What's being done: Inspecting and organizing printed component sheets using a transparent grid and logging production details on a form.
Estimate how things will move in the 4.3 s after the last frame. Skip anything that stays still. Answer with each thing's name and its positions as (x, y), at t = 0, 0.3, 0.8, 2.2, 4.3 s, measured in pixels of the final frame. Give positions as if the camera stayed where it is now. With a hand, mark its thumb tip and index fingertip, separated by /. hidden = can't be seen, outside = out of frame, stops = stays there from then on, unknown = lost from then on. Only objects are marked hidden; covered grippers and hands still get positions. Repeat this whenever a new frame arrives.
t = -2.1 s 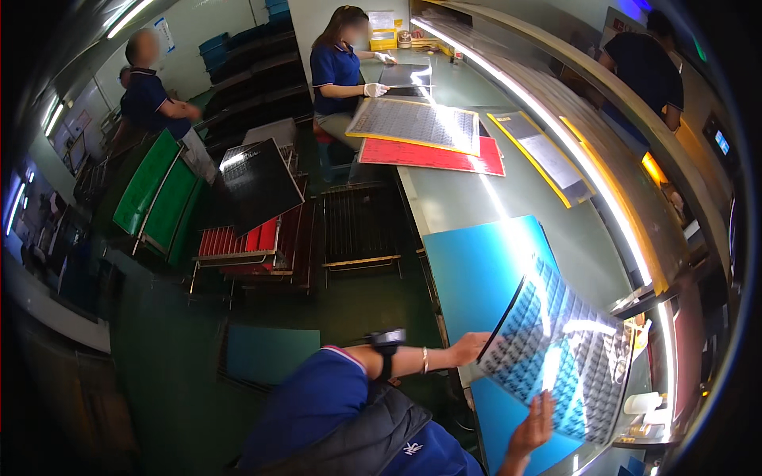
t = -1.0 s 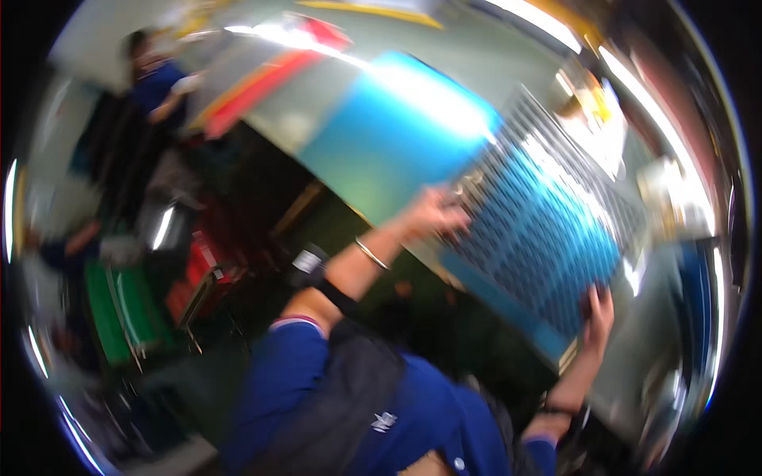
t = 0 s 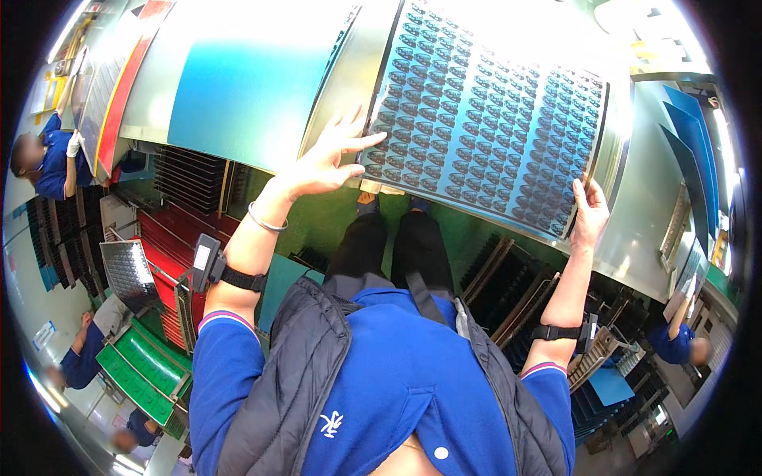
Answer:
blue panel sheet: (486, 121) (488, 122) (504, 123) (490, 109) (499, 119)
left hand: (360, 170)/(389, 137) (361, 173)/(390, 138) (348, 174)/(383, 138) (427, 50)/(416, 20) (414, 40)/(401, 3)
right hand: (577, 184)/(584, 173) (577, 186)/(584, 175) (589, 145)/(601, 127) (569, 97)/(587, 91) (541, 121)/(552, 105)

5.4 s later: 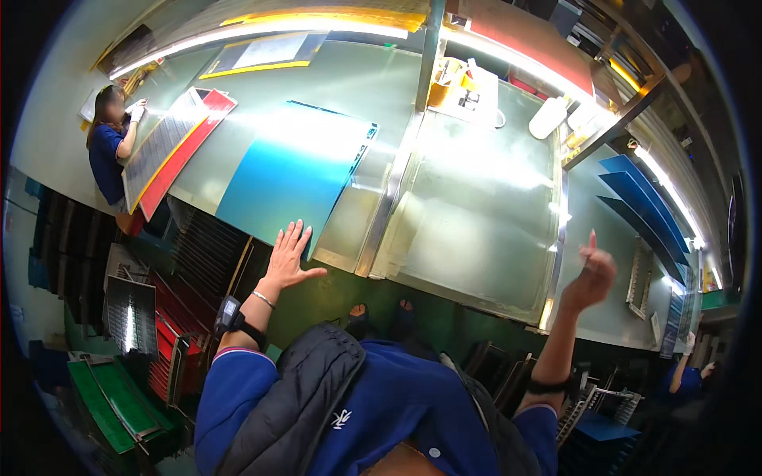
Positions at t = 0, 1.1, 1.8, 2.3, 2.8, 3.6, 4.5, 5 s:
blue panel sheet: (298, 173) (457, 243) stops
transparent printed film sheet: hidden (325, 214) (330, 209) (334, 199) (410, 159) (410, 199) stops
blue panel sheet: hidden (337, 213) (337, 205) (350, 203) (516, 289) (635, 453) (631, 433) (632, 426)
left hand: (321, 271)/(308, 229) (245, 233)/(247, 233) (323, 315)/(340, 288) (341, 259)/(337, 258) (306, 150)/(305, 153) (332, 199)/(332, 201) (326, 206)/(328, 199) (324, 207)/(324, 204)
right hand: (588, 255)/(584, 251) (386, 240)/(382, 231) (375, 240)/(369, 232) (375, 237)/(370, 228) (544, 365)/(558, 342) unknown

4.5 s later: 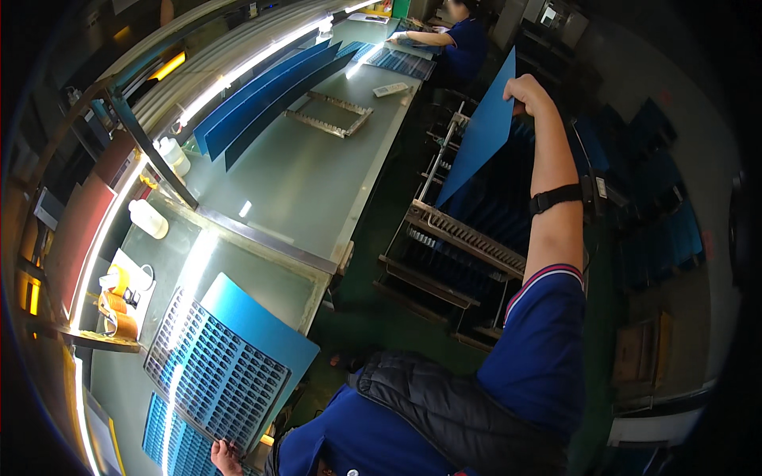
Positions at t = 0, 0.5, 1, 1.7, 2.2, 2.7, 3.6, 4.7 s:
blue panel sheet: (256, 336) (256, 336) (256, 336) (256, 336) (256, 336) (259, 356) (272, 340) (274, 352)
transparent printed film sheet: (214, 369) (214, 371) (215, 365) (211, 365) (271, 378) (239, 382) (256, 360) (253, 386)
blue panel sheet: (482, 133) (474, 134) (469, 140) (446, 178) stops
left hand: (224, 443)/(219, 438) (224, 445)/(224, 443) (221, 441)/(222, 439) (242, 442)/(231, 430) (301, 448)/(306, 446) (245, 449)/(230, 437) unknown
right hand: (505, 93)/(503, 94) (498, 59)/(523, 73) (481, 100)/(486, 100) (288, 245)/(273, 289) (313, 317)/(311, 311) (285, 312)/(277, 302) (288, 311)/(281, 300) (288, 305)/(282, 293)

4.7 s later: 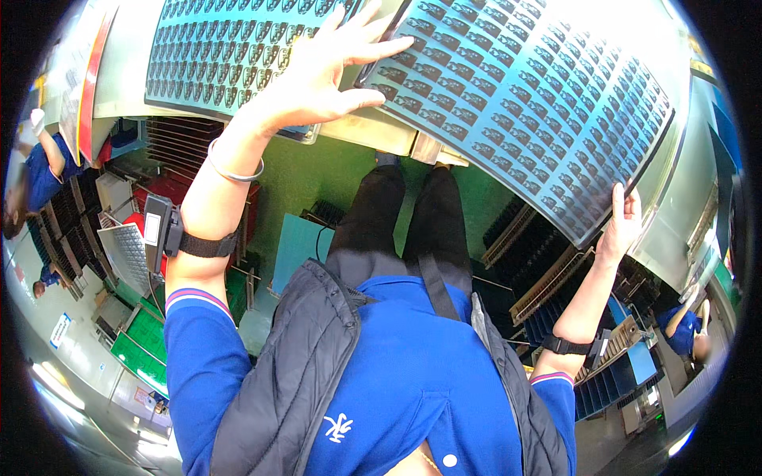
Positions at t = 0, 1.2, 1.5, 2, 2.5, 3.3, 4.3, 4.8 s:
blue panel sheet: (524, 107) (528, 105) (540, 107) (480, 81) (472, 79) (522, 107) (524, 110) (494, 93)
transparent printed film sheet: (524, 107) (525, 103) (543, 105) (545, 83) (550, 81) (548, 98) (525, 106) (533, 83)
left hand: (380, 95)/(415, 44) (370, 68)/(411, 52) (384, 86)/(422, 46) (345, 109)/(384, 59) (344, 108)/(382, 58) (388, 76)/(418, 21) unknown
right hand: (618, 188)/(627, 178) (617, 189)/(623, 182) (623, 194)/(630, 187) (637, 116)/(645, 104) (642, 111)/(649, 98) (672, 132)/(684, 121) (670, 136)/(682, 126) (653, 126)/(661, 113)

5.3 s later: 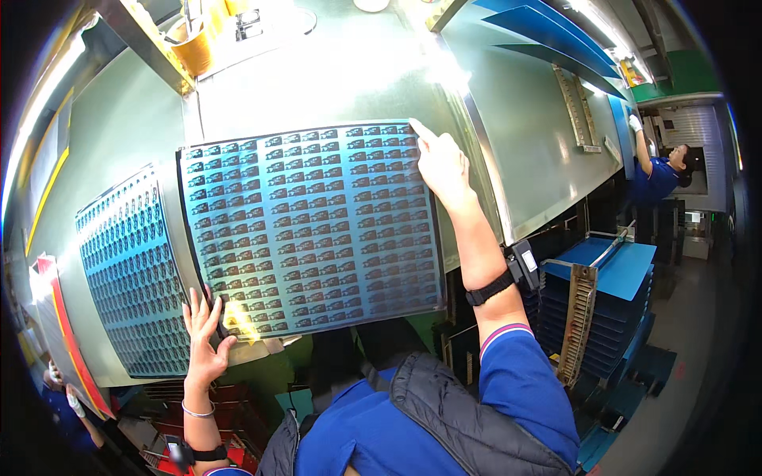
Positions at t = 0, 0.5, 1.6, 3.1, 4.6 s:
blue panel sheet: (310, 228) (304, 228) (322, 220) (336, 255) hidden
transparent printed film sheet: (310, 228) (304, 228) (322, 220) (336, 255) hidden
left hand: (231, 341)/(220, 298) (226, 346)/(210, 301) (208, 177)/(188, 155) (199, 329)/(180, 315) (199, 281)/(185, 275)
right hand: (421, 141)/(415, 121) (415, 141)/(406, 124) (427, 286)/(437, 217) (455, 269)/(445, 271) (669, 242)/(671, 250)

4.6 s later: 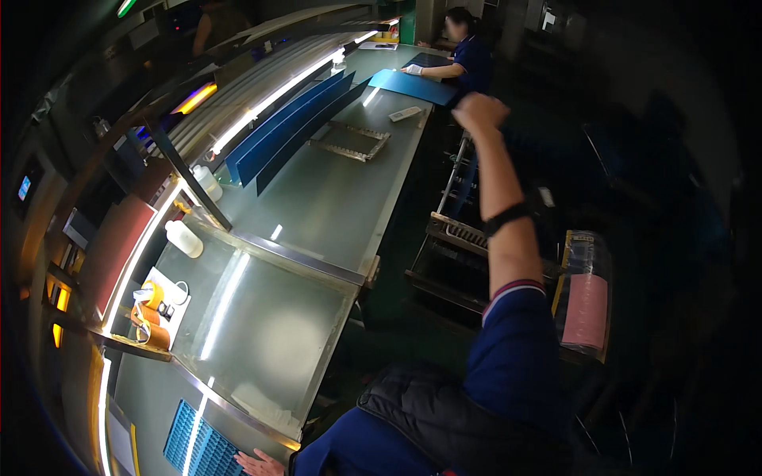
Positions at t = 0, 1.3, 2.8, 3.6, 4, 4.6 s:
transparent printed film sheet: (200, 443) (200, 443) (200, 443) (200, 443) (200, 443) (230, 466)
blue panel sheet: hidden hidden (272, 366) (265, 369) (260, 365) (262, 409)
left hand: (258, 448)/(246, 449) (265, 458)/(246, 462) outside outside (301, 475)/(288, 474) (299, 462)/(295, 465)
right hand: (459, 109)/(474, 106) (407, 164)/(390, 150) (333, 342)/(319, 353) (332, 342)/(320, 351) (322, 332)/(309, 338) (261, 435)/(240, 445)

